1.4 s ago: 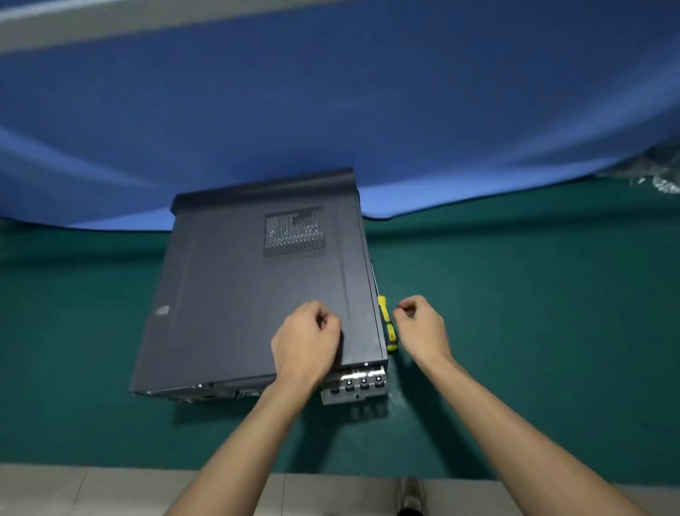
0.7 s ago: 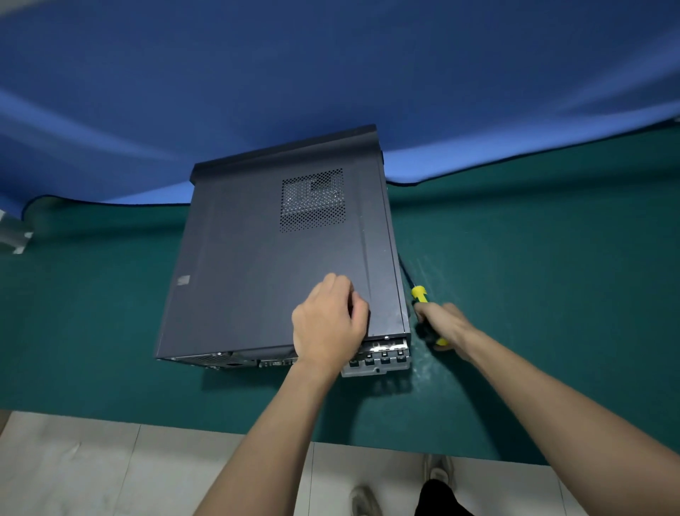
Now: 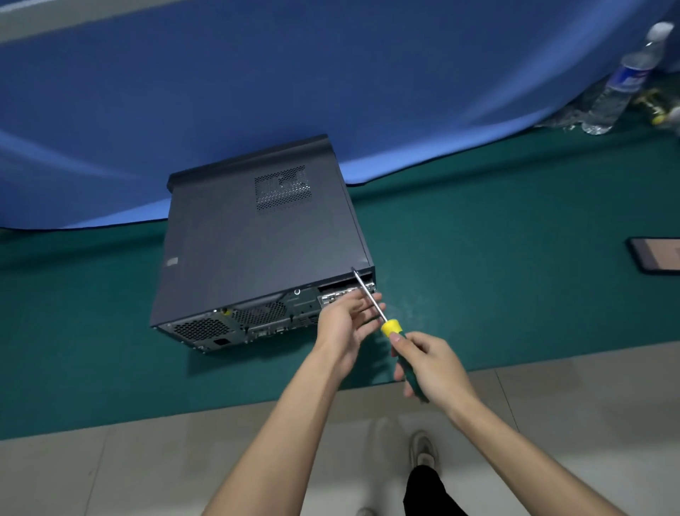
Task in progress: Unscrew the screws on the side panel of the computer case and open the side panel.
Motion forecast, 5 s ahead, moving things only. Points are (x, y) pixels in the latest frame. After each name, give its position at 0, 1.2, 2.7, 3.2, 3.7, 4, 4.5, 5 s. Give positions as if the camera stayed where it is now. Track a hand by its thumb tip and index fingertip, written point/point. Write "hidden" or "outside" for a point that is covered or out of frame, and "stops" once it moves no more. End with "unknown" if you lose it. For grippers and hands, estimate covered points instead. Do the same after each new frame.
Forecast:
green and yellow screwdriver: (393, 331) (393, 337) (384, 342) (381, 339) stops
left hand: (361, 304)/(373, 291) (367, 286)/(367, 279) stops
right hand: (390, 332)/(394, 357) (394, 336)/(391, 364) (382, 335)/(376, 362) (367, 333)/(373, 357) (369, 337)/(362, 357) (361, 334)/(370, 352) (361, 337)/(355, 355) (362, 336)/(367, 355)

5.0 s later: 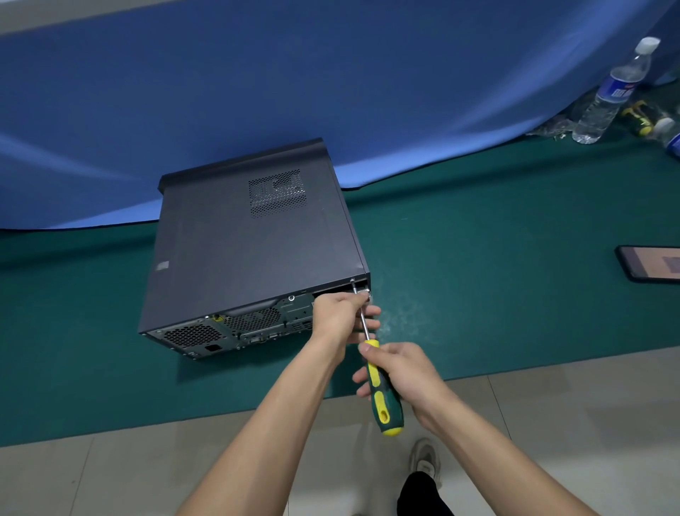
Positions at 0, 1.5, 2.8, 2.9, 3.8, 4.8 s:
green and yellow screwdriver: (372, 350) (421, 285) (361, 214) (361, 219) (313, 238) (249, 377)
left hand: (363, 295)/(370, 302) (342, 249)/(351, 254) (315, 202)/(315, 208) (317, 206)/(316, 208) (258, 268)/(270, 260) (214, 325)/(218, 320)
right hand: (357, 344)/(362, 363) (384, 286)/(414, 301) (354, 220)/(357, 225) (353, 225)/(356, 230) (306, 234)/(314, 250) (247, 367)/(245, 396)

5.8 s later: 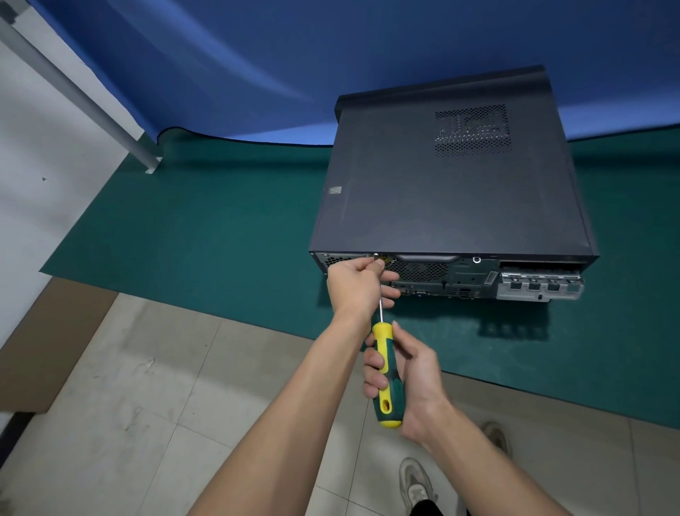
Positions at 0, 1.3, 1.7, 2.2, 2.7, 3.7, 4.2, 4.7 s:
green and yellow screwdriver: (384, 335) (368, 331) (369, 331) (367, 330) (367, 331) (366, 331) (378, 332) (402, 331)
left hand: (377, 261)/(382, 262) (384, 272)/(389, 286) (386, 267)/(395, 284) (378, 264)/(391, 284) (382, 271)/(385, 284) (376, 265)/(383, 280) (387, 267)/(389, 273) (379, 255)/(385, 260)
right hand: (385, 320)/(367, 342) (355, 321)/(356, 340) (355, 330)/(350, 351) (347, 333)/(363, 353) (343, 328)/(360, 350) (355, 322)/(345, 345) (355, 326)/(361, 343) (383, 318)/(387, 335)

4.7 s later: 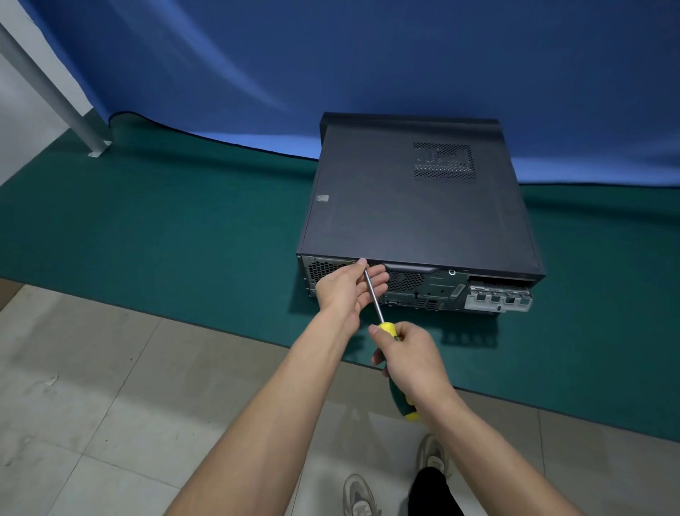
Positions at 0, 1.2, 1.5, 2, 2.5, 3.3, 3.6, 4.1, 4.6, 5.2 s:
green and yellow screwdriver: (389, 333) (573, 168) (585, 171) (523, 214) (518, 224) (504, 242) (405, 316) (369, 337) (365, 337) (353, 330)
small silver screw: (363, 263) (529, 178) (552, 178) (505, 219) (497, 222) hidden hidden hidden hidden hidden
left hand: (366, 262)/(372, 267) (528, 174)/(518, 176) (520, 163)/(507, 170) (485, 179)/(488, 180) (483, 179)/(486, 181) (420, 251)/(436, 253) (364, 303)/(373, 288) (361, 280)/(359, 272) (361, 279)/(357, 270) (356, 274)/(358, 272)
right hand: (372, 320)/(374, 337) (529, 175)/(529, 181) (553, 179)/(556, 180) (509, 216)/(506, 217) (506, 224)/(508, 230) (496, 238)/(491, 247) (396, 308)/(396, 329) (364, 330)/(357, 352) (362, 327)/(352, 347) (357, 321)/(343, 332)

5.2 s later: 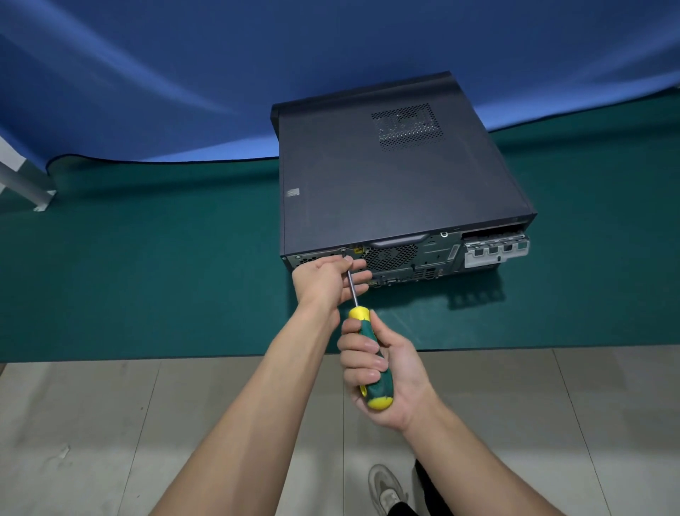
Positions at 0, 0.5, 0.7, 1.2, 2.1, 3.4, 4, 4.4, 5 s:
green and yellow screwdriver: (360, 319) (345, 321) (342, 327) (354, 325) (349, 325) (360, 320) (405, 312) (461, 237) (545, 112)
small silver screw: (344, 256) (343, 258) (342, 257) (342, 257) (342, 258) (345, 259) hidden hidden (501, 127)
left hand: (348, 261)/(349, 259) (349, 262)/(352, 271) (350, 271)/(353, 285) (352, 270)/(360, 288) (352, 268)/(364, 289) (351, 262)/(358, 274) (342, 260)/(350, 259) (397, 228)/(397, 231) (506, 119)/(498, 121)
right hand: (362, 309)/(351, 325) (337, 306)/(327, 337) (328, 313)/(321, 335) (330, 324)/(326, 341) (340, 320)/(331, 344) (335, 322)/(349, 337) (396, 314)/(407, 313) (418, 241)/(455, 265) (510, 121)/(514, 129)

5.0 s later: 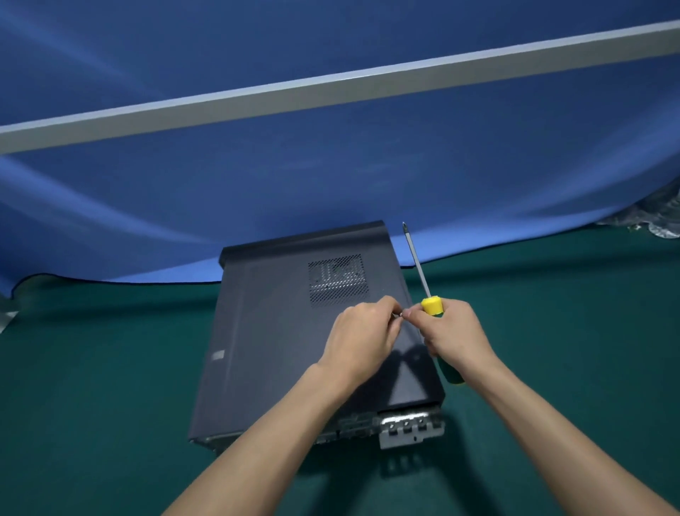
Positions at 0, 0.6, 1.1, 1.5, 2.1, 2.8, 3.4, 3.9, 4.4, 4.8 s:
green and yellow screwdriver: (432, 306) (446, 303) (428, 302) (433, 308) (433, 339) hidden hidden hidden hidden hidden
dark gray computer side panel: (312, 328) (312, 328) (312, 328) (312, 328) (312, 328) (312, 328) (312, 325) (312, 320) (331, 324) (404, 313)
small silver screw: (397, 315) (430, 308) (422, 311) (416, 313) (416, 313) hidden hidden hidden hidden hidden
left hand: (398, 312)/(396, 307) (380, 298)/(377, 299) (381, 302)/(378, 296) (380, 300)/(377, 298) (379, 296)/(375, 300) (274, 398)/(308, 436) (290, 390)/(307, 423) (226, 389)/(259, 407) (268, 399)/(264, 391) (331, 354)/(335, 341)
right hand: (405, 309)/(406, 322) (433, 307)/(441, 316) (423, 307)/(427, 315) (424, 311)/(430, 318) (425, 330)/(444, 341) (332, 413)/(320, 445) (303, 402)/(309, 422) (292, 390)/(302, 403) (375, 384)/(402, 430) (393, 297)/(371, 273)

